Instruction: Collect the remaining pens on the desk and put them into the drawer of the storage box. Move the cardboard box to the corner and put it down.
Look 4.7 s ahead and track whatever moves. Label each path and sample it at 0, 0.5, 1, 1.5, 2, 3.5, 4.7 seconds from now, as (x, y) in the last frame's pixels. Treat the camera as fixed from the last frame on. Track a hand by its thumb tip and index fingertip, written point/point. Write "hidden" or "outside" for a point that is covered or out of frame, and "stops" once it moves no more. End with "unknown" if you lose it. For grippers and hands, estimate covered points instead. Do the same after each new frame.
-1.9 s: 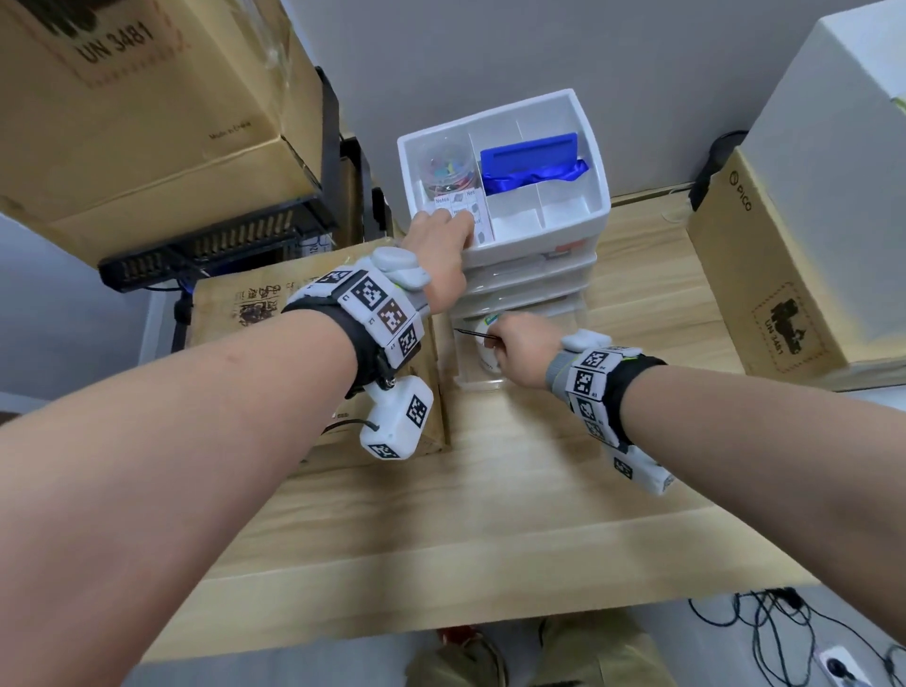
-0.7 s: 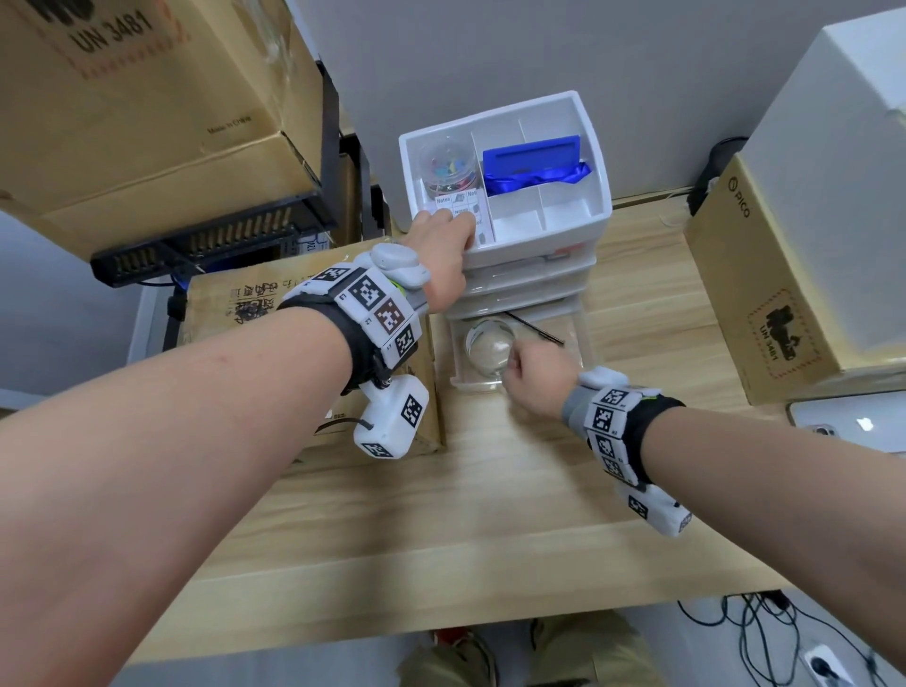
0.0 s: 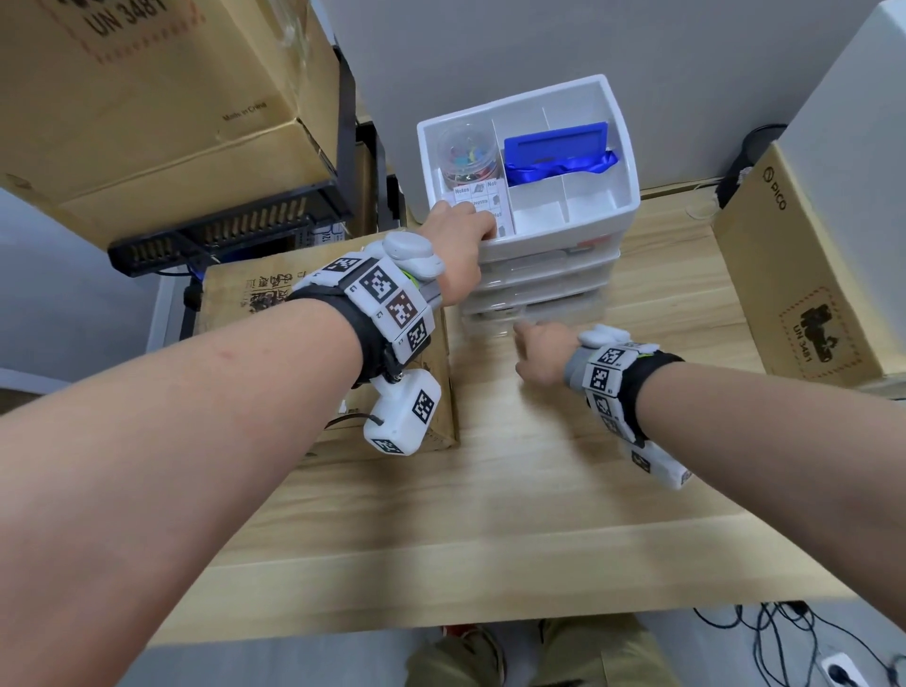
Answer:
clear plastic drawer: (535, 314) (529, 308) (531, 308) (526, 299) (526, 299) (526, 299) hidden
taped SF cardboard box: (314, 340) (314, 340) (314, 340) (314, 340) (314, 340) (225, 398) outside
left hand: (462, 253)/(485, 239) (458, 254)/(485, 241) (455, 254)/(484, 238) (447, 232)/(478, 218) (456, 233)/(472, 210) (220, 365)/(262, 388) outside
right hand: (525, 364)/(525, 350) (521, 349)/(520, 333) (524, 342)/(526, 330) (550, 354)/(555, 345) (527, 351)/(534, 348) (401, 313)/(377, 358) (19, 557)/(33, 615)

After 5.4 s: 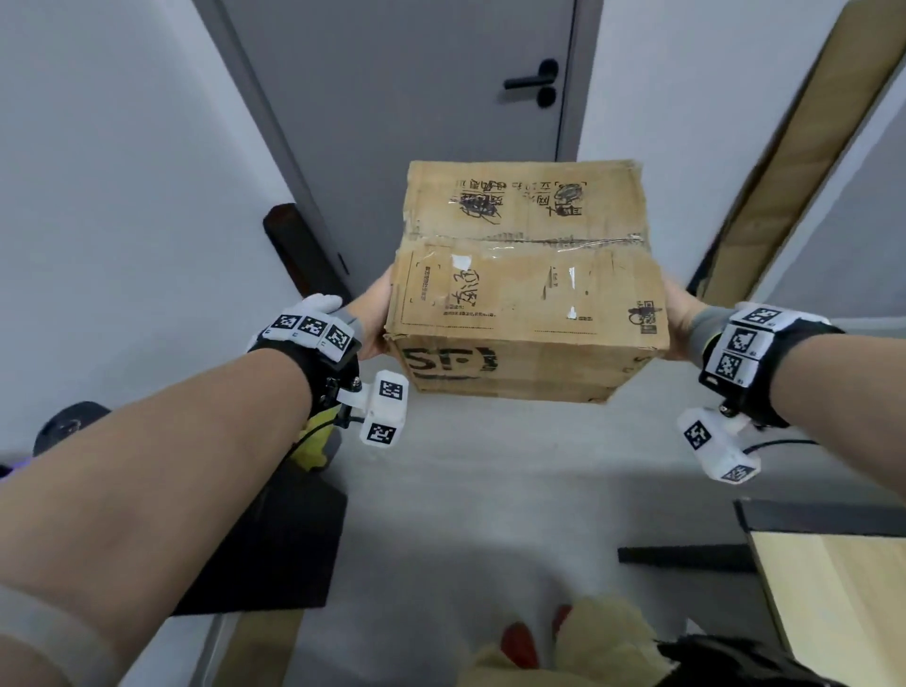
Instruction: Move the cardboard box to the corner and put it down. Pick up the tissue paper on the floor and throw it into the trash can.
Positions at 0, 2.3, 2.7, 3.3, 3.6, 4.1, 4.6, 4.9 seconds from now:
taped SF cardboard box: (527, 276) hidden (328, 356) (325, 355) (324, 359) (324, 359) (324, 359) hidden

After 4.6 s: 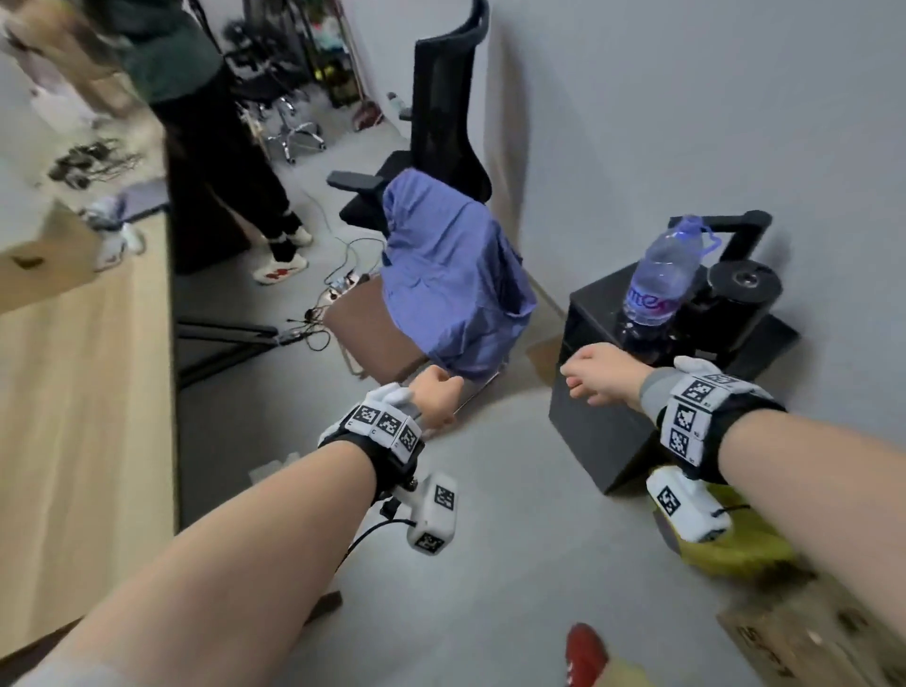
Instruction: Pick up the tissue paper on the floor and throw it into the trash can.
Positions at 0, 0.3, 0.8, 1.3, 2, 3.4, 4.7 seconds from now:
large white tissue: (275, 467) (275, 467) (275, 467) (275, 467) (272, 477) (287, 390) (756, 474)
small white tissue: hidden hidden hidden (255, 480) (275, 535) (312, 400) hidden
left hand: (455, 384)/(458, 392) (331, 370)/(325, 374) (265, 397)/(261, 404) (285, 456)/(281, 468) (292, 521)/(278, 532) (307, 394)/(305, 392) (752, 480)/(739, 478)
right hand: (564, 372)/(564, 377) (405, 329)/(409, 330) (281, 331)/(283, 332) (287, 411)/(288, 412) (289, 473)/(285, 476) (309, 396)/(301, 396) (746, 481)/(741, 475)

